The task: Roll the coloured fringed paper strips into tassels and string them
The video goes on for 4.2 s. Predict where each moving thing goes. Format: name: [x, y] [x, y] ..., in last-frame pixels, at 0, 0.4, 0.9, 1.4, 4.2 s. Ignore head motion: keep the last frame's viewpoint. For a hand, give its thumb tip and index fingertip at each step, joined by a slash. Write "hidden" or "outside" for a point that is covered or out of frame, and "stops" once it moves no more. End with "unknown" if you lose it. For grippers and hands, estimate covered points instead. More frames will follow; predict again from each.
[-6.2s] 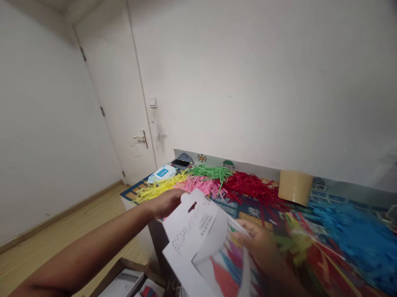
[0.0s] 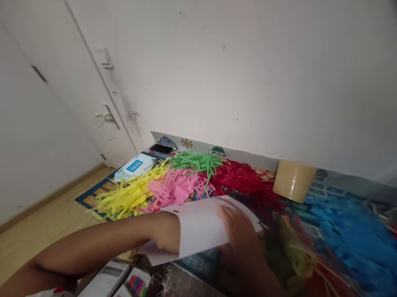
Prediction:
white tassel bunting packet: [202, 227] [217, 220] [223, 222] [223, 224] [244, 227]
right hand: [213, 244]/[217, 209] [218, 233]/[219, 210] [226, 241]/[228, 236] [235, 240]/[230, 236] [243, 228]/[245, 210]

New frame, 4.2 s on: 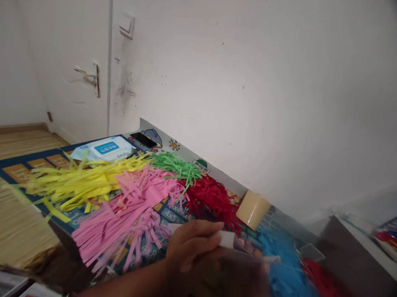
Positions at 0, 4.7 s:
white tassel bunting packet: [228, 246] [208, 276]
left hand: [222, 253]/[224, 243] [205, 235]/[206, 239]

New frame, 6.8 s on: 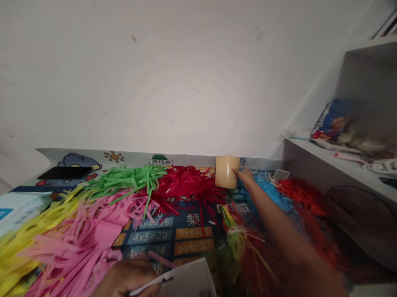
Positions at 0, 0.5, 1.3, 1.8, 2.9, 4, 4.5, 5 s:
tan folded cardboard sheet: [216, 186] [201, 203] [180, 268] outside [131, 278] [160, 283] [154, 283] [161, 244]

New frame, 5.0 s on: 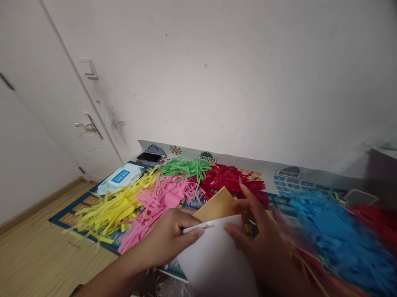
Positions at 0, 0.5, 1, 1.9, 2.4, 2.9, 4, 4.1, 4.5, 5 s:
white tassel bunting packet: [218, 260] outside outside outside outside [232, 254] [229, 243] [229, 244] [232, 240] [236, 238]
tan folded cardboard sheet: [219, 208] [211, 280] outside outside [213, 291] [165, 179] [186, 218] stops
multicoloured tassel bundle: hidden [295, 266] [295, 266] [295, 266] [295, 266] [295, 266] [295, 266] [295, 266] [284, 242] outside
left hand: [207, 231]/[201, 247] outside outside outside outside [185, 205]/[186, 204] [215, 270]/[231, 254] [215, 269]/[230, 255] [221, 268]/[231, 254] [230, 260]/[238, 242]
right hand: [234, 221]/[243, 187] [221, 284]/[224, 219] outside outside outside outside outside outside/[239, 294] [282, 245]/[279, 224] outside

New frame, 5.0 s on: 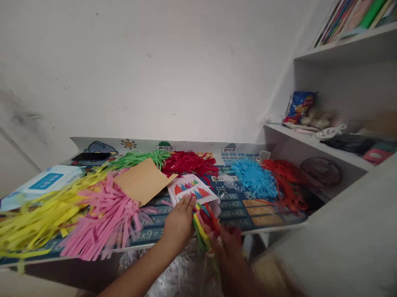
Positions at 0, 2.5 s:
white tassel bunting packet: [193, 195] [184, 220]
left hand: [189, 211]/[195, 198] [155, 235]/[163, 224]

